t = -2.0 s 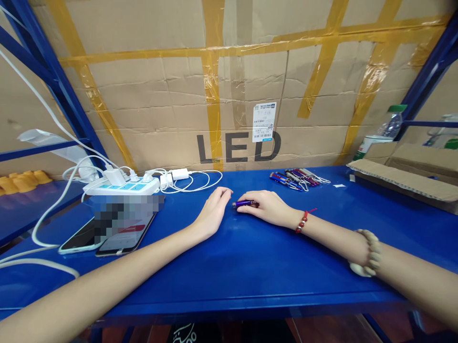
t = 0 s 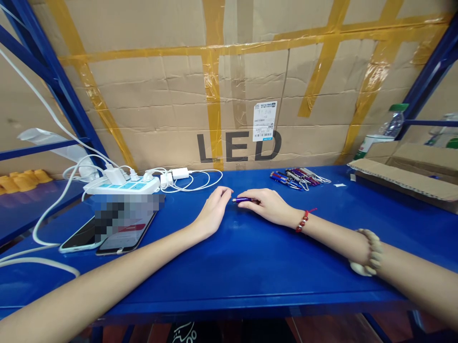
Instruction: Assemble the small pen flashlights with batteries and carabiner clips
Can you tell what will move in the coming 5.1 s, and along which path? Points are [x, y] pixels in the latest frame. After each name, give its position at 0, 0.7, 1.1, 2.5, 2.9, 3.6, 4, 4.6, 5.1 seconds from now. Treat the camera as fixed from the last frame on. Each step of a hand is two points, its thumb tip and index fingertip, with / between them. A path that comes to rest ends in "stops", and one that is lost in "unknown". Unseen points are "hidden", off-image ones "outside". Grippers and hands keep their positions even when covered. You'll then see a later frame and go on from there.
purple pen flashlight with carabiner: [243, 199] [245, 201] [245, 200] [244, 196] [243, 194] [246, 190] [239, 187] stops
right hand: [238, 203]/[234, 201] [237, 206]/[236, 204] [237, 205]/[235, 203] [248, 196]/[240, 192] [252, 194]/[246, 201] [254, 193]/[249, 193] [248, 197]/[241, 191] [257, 189]/[270, 186] [258, 189]/[273, 182]

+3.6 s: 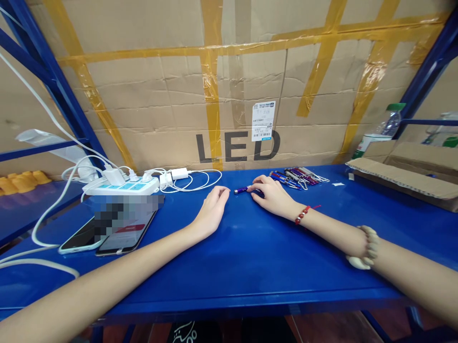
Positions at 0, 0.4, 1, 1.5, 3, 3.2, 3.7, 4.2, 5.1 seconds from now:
blue pen flashlight with carabiner: hidden hidden hidden [275, 177] [274, 176] [274, 176] [273, 177] [263, 185] [237, 190]
right hand: [254, 193]/[248, 192] [247, 196]/[241, 191] [256, 188]/[269, 185] [257, 188]/[272, 181] [258, 189]/[270, 183] [258, 189]/[269, 185] [260, 189]/[264, 187] [259, 191]/[263, 192] [244, 193]/[252, 198]

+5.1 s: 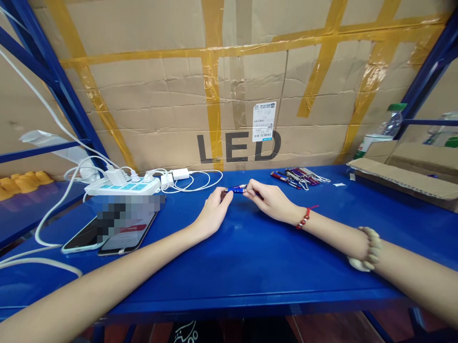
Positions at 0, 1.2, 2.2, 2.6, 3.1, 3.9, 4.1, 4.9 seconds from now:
blue pen flashlight with carabiner: [238, 191] [244, 197] [245, 197] [245, 198] [245, 200] stops
left hand: [231, 191]/[233, 195] [238, 198]/[239, 204] [230, 189]/[234, 193] [228, 188]/[233, 194] [229, 189]/[234, 194] [231, 191]/[236, 198] stops
right hand: [245, 193]/[253, 199] [241, 202]/[237, 199] [241, 200]/[236, 196] [241, 202]/[236, 199] [239, 205]/[237, 203] stops

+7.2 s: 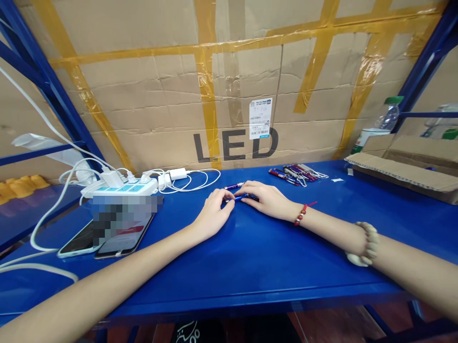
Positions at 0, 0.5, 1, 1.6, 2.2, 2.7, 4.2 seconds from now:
red pen flashlight with carabiner: hidden hidden hidden [276, 172] [275, 172] [274, 172] [255, 184]
right hand: [243, 198]/[235, 197] [248, 192]/[241, 188] [264, 185]/[267, 177] [263, 185]/[273, 176] [262, 184]/[271, 179] [262, 184]/[270, 179] [255, 186]/[253, 184]

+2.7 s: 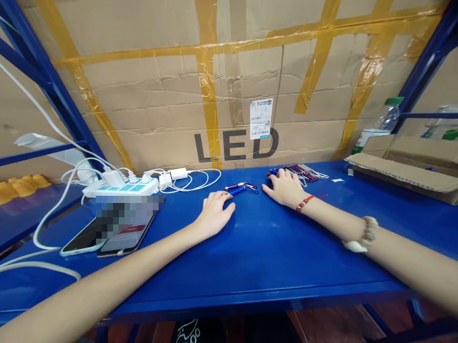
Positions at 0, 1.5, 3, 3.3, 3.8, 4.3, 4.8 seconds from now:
red pen flashlight with carabiner: [275, 172] [255, 183] [250, 196] [250, 192] [245, 191] [244, 191] [246, 188]
left hand: [233, 202]/[235, 198] [232, 201]/[238, 202] [233, 203]/[239, 202] [233, 203]/[238, 202] [233, 200]/[237, 200] [230, 192]/[235, 195] [229, 191]/[234, 191]
right hand: [263, 184]/[271, 179] [255, 186]/[254, 184] [244, 198]/[243, 196] [244, 195]/[241, 191] [243, 190]/[235, 191] [240, 194]/[231, 191] [241, 190]/[235, 189]

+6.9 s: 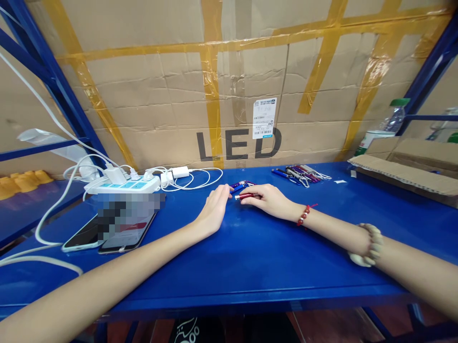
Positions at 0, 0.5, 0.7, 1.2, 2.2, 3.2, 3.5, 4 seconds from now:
right hand: [240, 201]/[236, 199] [241, 199]/[235, 195] [241, 200]/[235, 195] [241, 199]/[235, 196] [240, 199]/[235, 196] [239, 205]/[242, 208] [239, 203]/[238, 205] [239, 204]/[237, 202]

